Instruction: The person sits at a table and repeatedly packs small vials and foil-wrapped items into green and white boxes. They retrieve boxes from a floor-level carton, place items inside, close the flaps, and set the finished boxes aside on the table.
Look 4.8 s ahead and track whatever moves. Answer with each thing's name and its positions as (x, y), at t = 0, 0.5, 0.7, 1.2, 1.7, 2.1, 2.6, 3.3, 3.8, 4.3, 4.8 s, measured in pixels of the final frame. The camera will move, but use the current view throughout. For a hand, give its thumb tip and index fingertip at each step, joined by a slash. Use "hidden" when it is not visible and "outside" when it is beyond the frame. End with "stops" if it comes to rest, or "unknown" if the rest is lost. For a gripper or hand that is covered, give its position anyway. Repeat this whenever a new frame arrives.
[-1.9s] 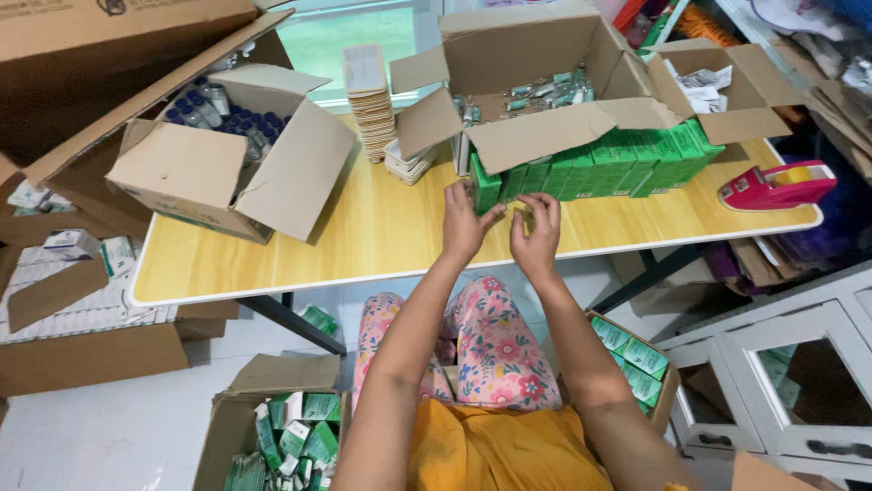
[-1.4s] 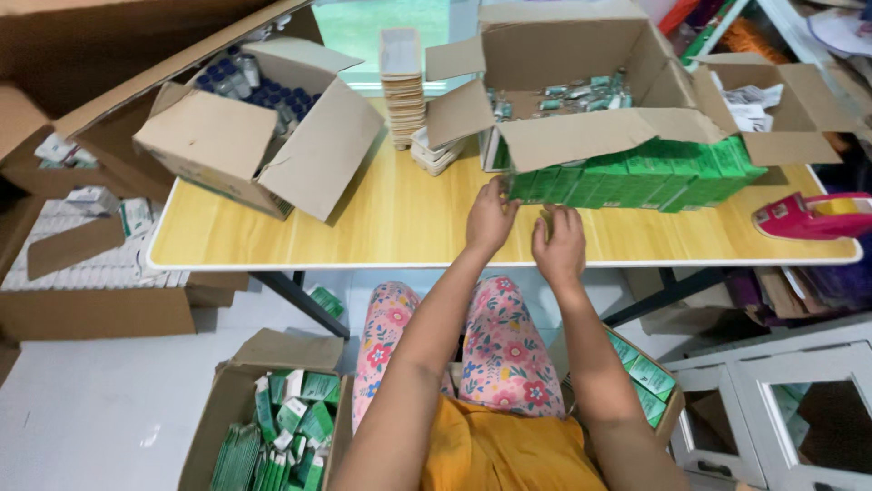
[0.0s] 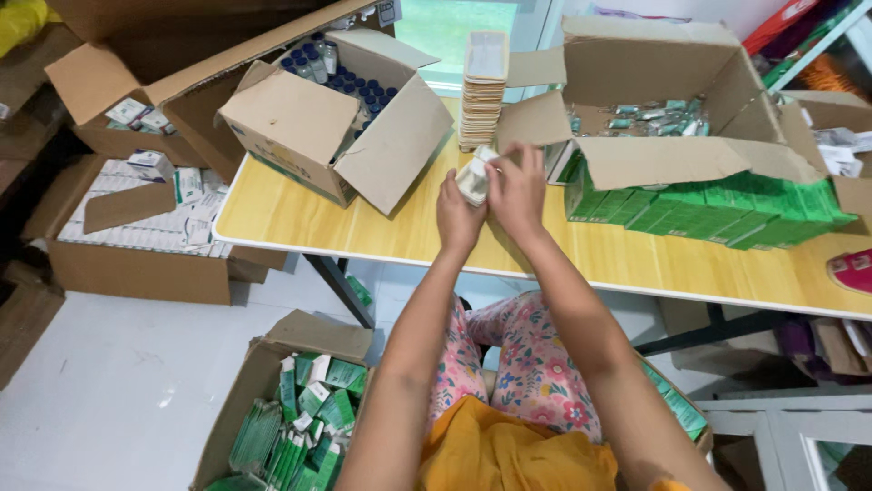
short stack of plastic trays: (474, 179) (470, 184) (473, 183) (467, 190) (439, 184) (455, 184) (466, 186) (420, 185) (456, 69) (506, 23) (500, 17)
white plastic tray: (488, 158) (542, 205) stops
cream plastic tray: hidden hidden (478, 171) (474, 176) (489, 189) (505, 191) stops
white plastic tray: hidden hidden hidden hidden hidden hidden (469, 175) (478, 131) (465, 193) (472, 189) (472, 189)
left hand: (484, 203)/(449, 171) (479, 206)/(449, 172) (481, 203)/(454, 169) (475, 202)/(449, 173) (462, 192)/(416, 174) (470, 202)/(434, 171) (473, 200)/(451, 171) (445, 199)/(398, 182) (481, 94)/(421, 71) (536, 49)/(474, 28) (492, 89)/(430, 69)
right hand: (491, 176)/(495, 172) (483, 207)/(487, 193) (467, 198)/(468, 192) (486, 177)/(489, 179) (494, 202)/(495, 197) (486, 208)/(491, 200) (469, 197)/(472, 195) (505, 135)/(511, 135) (463, 215)/(467, 202) (493, 209)/(494, 206) (493, 203)/(497, 200)

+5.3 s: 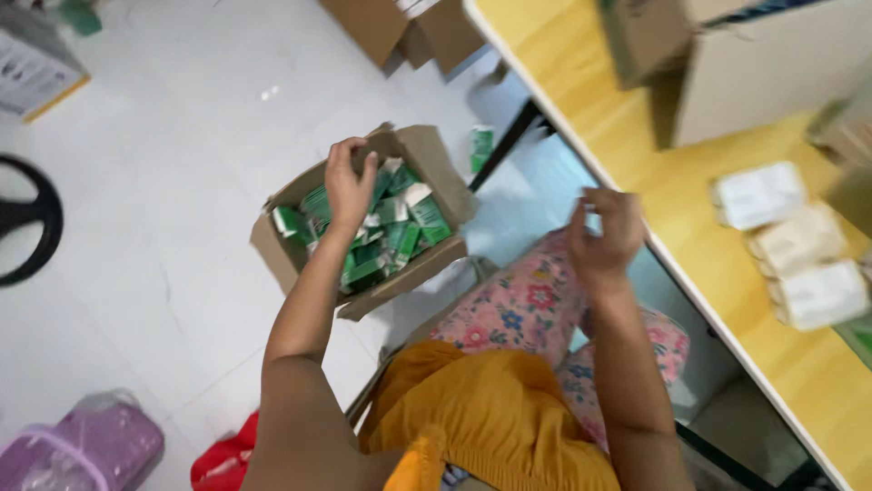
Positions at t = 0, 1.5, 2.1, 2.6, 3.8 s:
bunch of flat green and white cartons: hidden (408, 185) (416, 187) (415, 182) (415, 237)
left hand: (377, 157)/(367, 147) (413, 208)/(406, 199) (425, 198)/(399, 204) (426, 193)/(398, 200) (405, 237)/(414, 221)
right hand: (586, 201)/(588, 199) (448, 229)/(447, 222) (444, 230)/(442, 225) (445, 232)/(445, 225) (474, 199)/(471, 194)

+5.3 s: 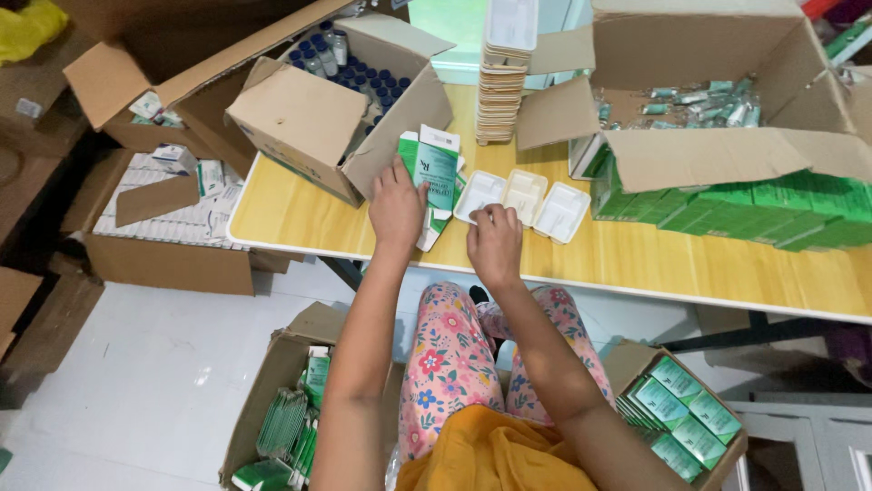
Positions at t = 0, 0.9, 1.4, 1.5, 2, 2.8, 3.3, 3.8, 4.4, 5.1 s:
bunch of flat green and white cartons: (432, 180) (439, 172) (440, 165) (445, 165) (464, 166) (431, 165) (430, 162) (463, 164) (461, 171) (443, 167)
left hand: (428, 188)/(398, 157) (446, 211)/(445, 184) (443, 201)/(445, 176) (445, 200)/(448, 174) (454, 200)/(456, 176) (437, 200)/(424, 172) (430, 193)/(420, 169) (457, 177)/(440, 145) (460, 222)/(454, 211) (464, 179)/(474, 172)

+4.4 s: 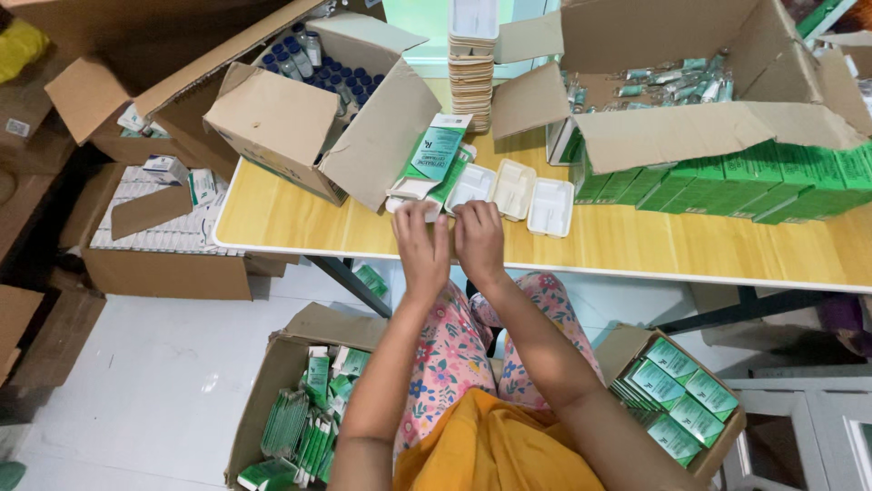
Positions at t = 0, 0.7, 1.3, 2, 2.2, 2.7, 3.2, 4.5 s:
cardboard box of blue-capped vials: (323, 113) (323, 113) (323, 113) (298, 103) (312, 112) stops
blue-capped glass vial: hidden hidden hidden hidden hidden hidden (332, 101) (466, 198)
left hand: (441, 218)/(435, 207) (447, 175)/(457, 168) (435, 184)/(457, 179) (449, 184)/(459, 179) (453, 187)/(462, 184) (460, 186)/(466, 179) (453, 186)/(464, 183) (467, 198)/(457, 173)
right hand: (458, 219)/(456, 211) (464, 227)/(462, 220) (448, 234)/(444, 221) (283, 164)/(283, 128) (294, 233)/(303, 215) (289, 88)/(277, 65) (336, 94)/(327, 80) (379, 144)/(375, 138)

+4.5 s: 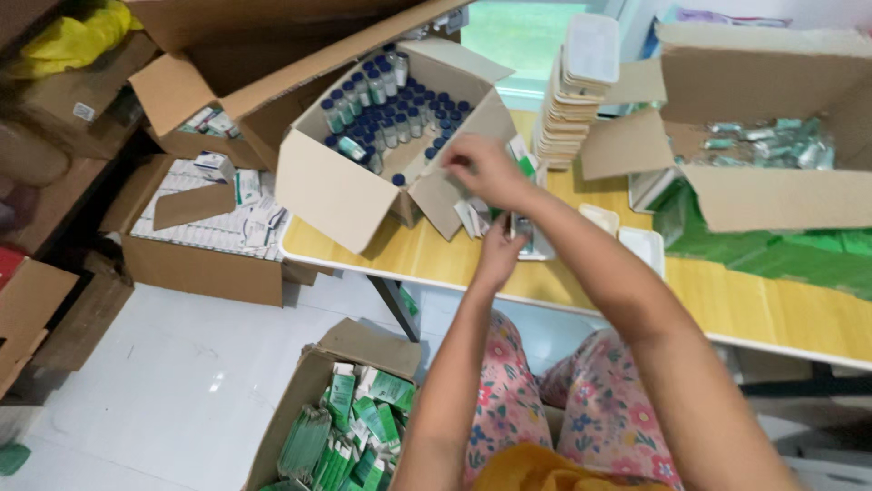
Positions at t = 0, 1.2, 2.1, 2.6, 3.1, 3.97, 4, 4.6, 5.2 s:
white plastic tray: (643, 250) (643, 250) (643, 250) (643, 250) (643, 250) (643, 250) (643, 250) (643, 250) (627, 259)
white plastic tray: (533, 237) (532, 224) (543, 236) (549, 236) (551, 239) (554, 246) (554, 235) (541, 230) (544, 230)
blue-capped glass vial: (456, 164) (585, 245) (593, 242) (590, 236) stops
blue-capped glass vial: hidden hidden hidden hidden hidden (552, 204) (591, 213) (613, 265) (628, 269)
left hand: (529, 232)/(520, 205) (526, 227)/(522, 199) (534, 231)/(532, 211) (545, 235)/(542, 217) (552, 233)/(549, 213) (558, 242)/(546, 213) stops
right hand: (454, 171)/(451, 165) (580, 231)/(583, 223) (578, 261)/(580, 256) (573, 259)/(585, 257) (469, 179)/(465, 157) (559, 204)/(564, 189) (580, 216)/(587, 201) (614, 246)/(617, 244) (632, 262)/(623, 240)

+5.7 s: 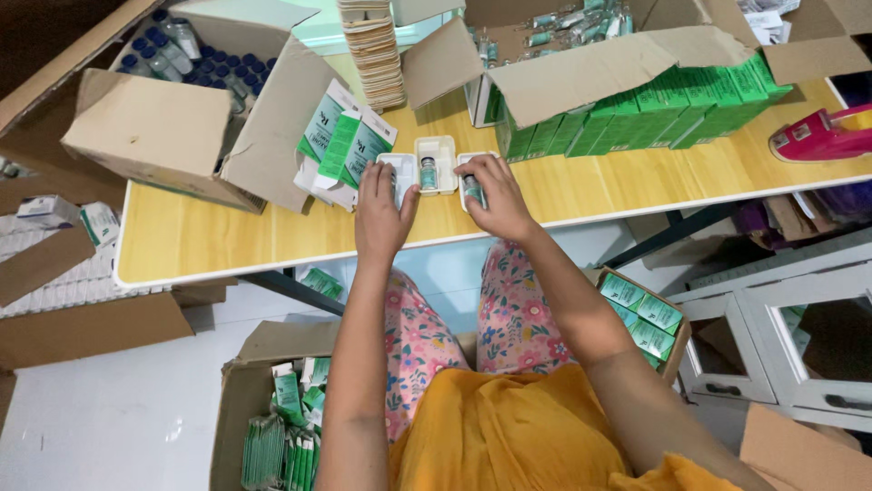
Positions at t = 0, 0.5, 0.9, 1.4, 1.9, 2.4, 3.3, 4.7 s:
white plastic tray: (477, 181) (492, 192) stops
clear glass ampoule with green label: hidden hidden hidden hidden hidden (532, 22) (416, 189) hidden
clear glass ampoule with green label: hidden hidden hidden hidden (548, 54) (542, 47) hidden (461, 172)
left hand: (415, 188)/(388, 167) (490, 129)/(473, 95) (544, 24)/(543, 11) (535, 52)/(530, 41) (536, 52)/(532, 44) (530, 35)/(529, 27) (427, 203)/(383, 165) (469, 195)/(451, 173)
right hand: (470, 199)/(461, 173) (531, 50)/(531, 24) (576, 35)/(576, 35) (563, 34)/(560, 32) (569, 59)/(549, 45) (561, 68)/(549, 59) (438, 169)/(423, 166) (454, 158)/(457, 143)

